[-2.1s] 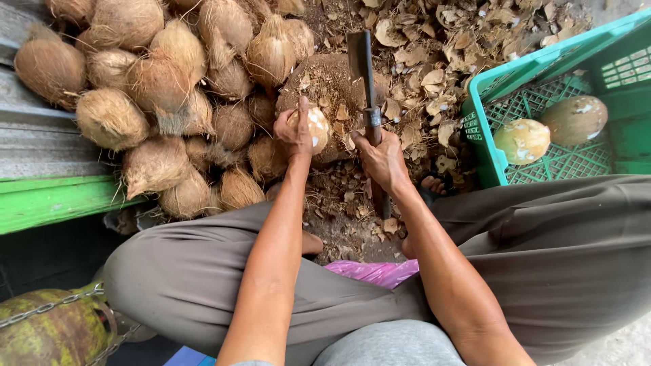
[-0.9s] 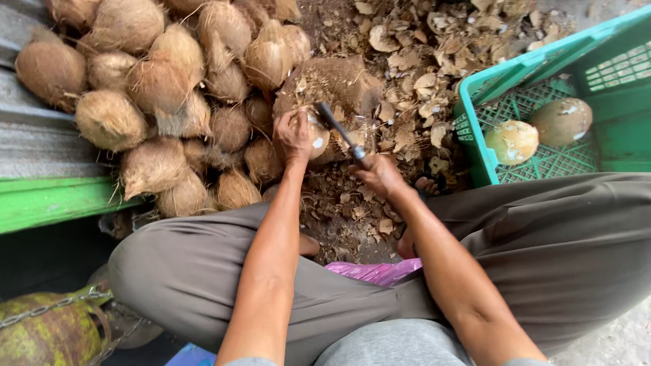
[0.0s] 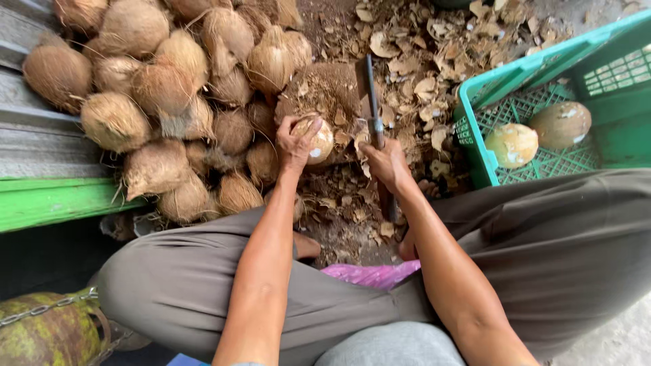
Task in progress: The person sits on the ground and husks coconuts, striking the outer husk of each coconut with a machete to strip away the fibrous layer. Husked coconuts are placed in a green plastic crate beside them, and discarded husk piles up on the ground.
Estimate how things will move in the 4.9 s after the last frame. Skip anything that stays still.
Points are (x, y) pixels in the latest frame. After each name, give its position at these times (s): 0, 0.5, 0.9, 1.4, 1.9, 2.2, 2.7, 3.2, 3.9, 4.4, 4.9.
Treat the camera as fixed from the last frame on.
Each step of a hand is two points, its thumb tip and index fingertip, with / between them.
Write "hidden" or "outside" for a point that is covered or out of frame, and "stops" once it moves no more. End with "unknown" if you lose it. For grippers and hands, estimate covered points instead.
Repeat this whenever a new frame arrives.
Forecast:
machete: (376, 120) (345, 143) (349, 143) (368, 121) (368, 126) (350, 147) (352, 148) (346, 153) (360, 143) (359, 148) (357, 134)
left hand: (317, 120)/(308, 119) (306, 121)/(300, 101) (311, 120)/(300, 117) (307, 116)/(304, 119) (309, 114)/(308, 117) (307, 116)/(302, 118) (302, 114)/(301, 119) (300, 114)/(298, 120) (305, 106)/(284, 127) (316, 110)/(305, 126) (304, 111)/(305, 125)
right hand: (361, 144)/(370, 154) (341, 166)/(353, 176) (348, 163)/(352, 172) (356, 151)/(365, 164) (355, 152)/(365, 167) (348, 170)/(356, 180) (344, 173)/(353, 182) (341, 178)/(347, 183) (356, 165)/(364, 176) (360, 172)/(370, 177) (350, 162)/(364, 172)

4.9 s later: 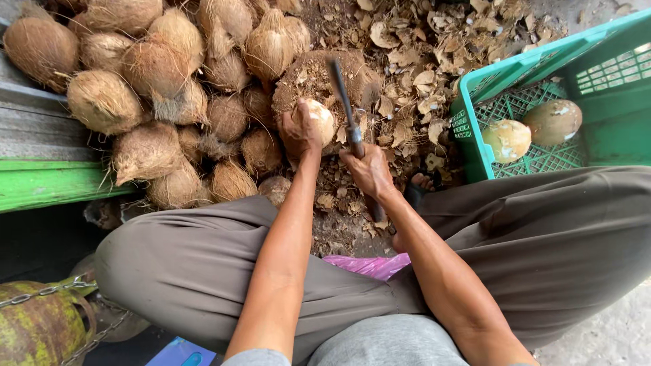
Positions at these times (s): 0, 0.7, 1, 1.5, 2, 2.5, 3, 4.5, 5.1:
machete: (353, 126) (366, 115) (365, 112) (350, 131) (360, 119) (346, 138) (354, 127) (353, 122) (344, 141)
left hand: (300, 101)/(299, 116) (326, 114)/(295, 105) (307, 103)/(301, 107) (298, 102)/(304, 120) (296, 105)/(302, 115) (324, 109)/(295, 103) (298, 93)/(289, 111) (293, 101)/(300, 117) (302, 103)/(303, 110)
right hand: (345, 154)/(359, 164) (361, 139)/(367, 143) (356, 135)/(368, 143) (340, 149)/(348, 163) (346, 144)/(356, 158) (339, 164)/(348, 171) (346, 150)/(360, 162) (341, 147)/(347, 160) (336, 161)/(341, 171)

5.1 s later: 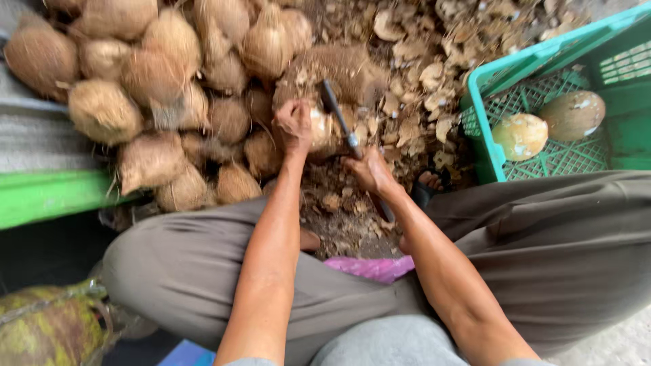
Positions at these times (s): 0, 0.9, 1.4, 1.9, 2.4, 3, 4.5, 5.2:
machete: (350, 136) (349, 130) (348, 135) (372, 109) (351, 139) (359, 138) (366, 110) (359, 126)
left hand: (306, 99)/(307, 106) (303, 101)/(303, 112) (304, 97)/(300, 109) (318, 105)/(303, 106) (301, 95)/(309, 111) (307, 99)/(311, 111) (309, 110)/(303, 106) (299, 95)/(303, 112)
right hand: (342, 158)/(348, 168) (341, 155)/(349, 164) (345, 159)/(354, 165) (359, 137)/(371, 149) (351, 163)/(358, 172) (358, 161)/(368, 170) (355, 137)/(373, 148) (350, 145)/(365, 159)

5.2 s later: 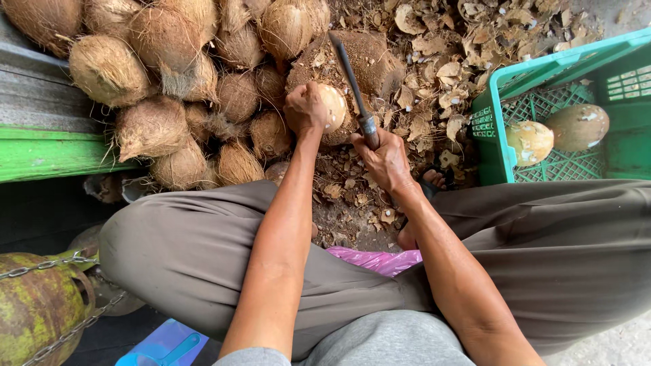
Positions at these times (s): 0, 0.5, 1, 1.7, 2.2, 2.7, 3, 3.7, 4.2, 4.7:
machete: (366, 119) (358, 123) (351, 121) (356, 97) (367, 114) (371, 111) (371, 123) (361, 132) stops
left hand: (307, 82)/(310, 99) (309, 73)/(315, 94) (310, 77)/(314, 90) (320, 100)/(311, 91) (302, 71)/(299, 92) (312, 87)/(310, 95) (314, 93)/(313, 98) (311, 95)/(309, 97) (317, 94)/(311, 96) (314, 97)/(314, 102)
right hand: (356, 137)/(369, 153) (359, 144)/(369, 156) (349, 147)/(363, 154) (346, 126)/(356, 135) (360, 137)/(365, 137) (358, 134)/(367, 148) (360, 140)/(372, 157) (358, 149)/(352, 154) (351, 146)/(357, 158) (352, 150)/(368, 164)

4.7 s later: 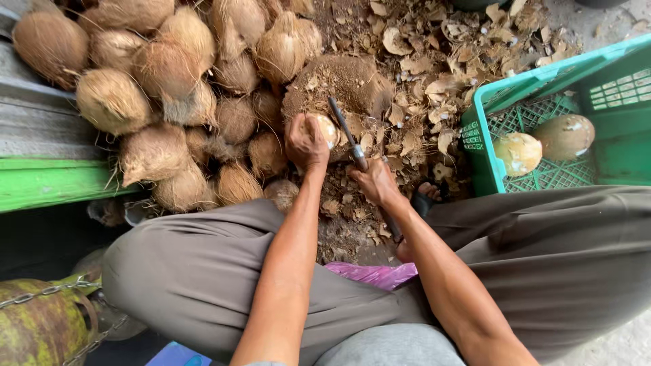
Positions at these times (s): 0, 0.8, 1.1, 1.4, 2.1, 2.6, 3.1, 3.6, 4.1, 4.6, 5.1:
machete: (355, 146) (370, 129) (351, 153) (372, 121) (349, 153) (350, 154) (368, 135) (365, 133) (354, 144) (354, 147) (351, 150)
left hand: (310, 114)/(310, 119) (305, 117)/(308, 124) (307, 109)/(305, 119) (306, 101)/(306, 118) (294, 106)/(301, 123) (294, 104)/(293, 116) (304, 105)/(302, 118) (318, 112)/(311, 109) (304, 106)/(300, 116) stops
right hand: (348, 164)/(365, 177) (351, 158)/(361, 170) (344, 176)/(349, 181) (356, 146)/(366, 161) (345, 169)/(350, 181) (350, 175)/(350, 180) (353, 155)/(363, 171) (355, 158)/(364, 169) (347, 168)/(360, 177) (342, 164)/(356, 179) (346, 171)/(359, 180)

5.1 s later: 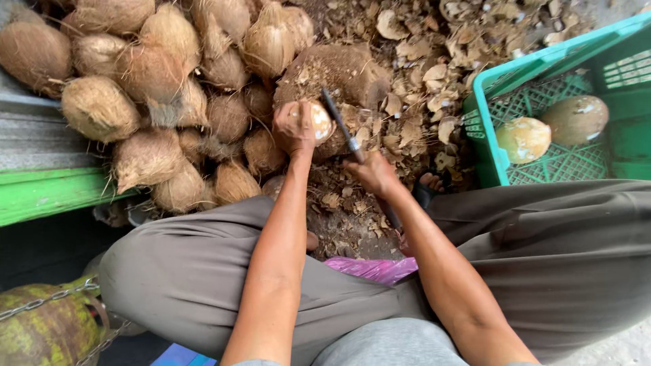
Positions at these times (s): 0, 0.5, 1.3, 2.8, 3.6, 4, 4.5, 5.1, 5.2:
machete: (351, 141) (361, 124) (367, 126) (355, 125) (350, 129) (346, 129) (385, 111) (413, 119) (421, 96)
pale peeled coconut: (314, 122) (315, 119) (316, 121) (312, 128) (569, 110) (580, 168) stops
reddish-brown hairy coconut: (152, 72) (152, 72) (152, 72) (152, 72) (152, 72) (152, 72) (174, 48) (192, 44) (237, 54)
left hand: (303, 99)/(302, 107) (298, 88)/(302, 98) (302, 95)/(305, 101) (331, 112)/(310, 107) (609, 127)/(580, 61) (306, 55)/(298, 48) (209, 71)/(145, 16) (237, 43)/outside (279, 65)/(221, 6)
right hand: (347, 163)/(360, 172) (352, 145)/(363, 158) (360, 148)/(367, 158) (352, 149)/(364, 158) (340, 149)/(357, 156) (341, 149)/(350, 153) (377, 137)/(385, 133) (408, 149)/(416, 145) (410, 125)/(424, 131)

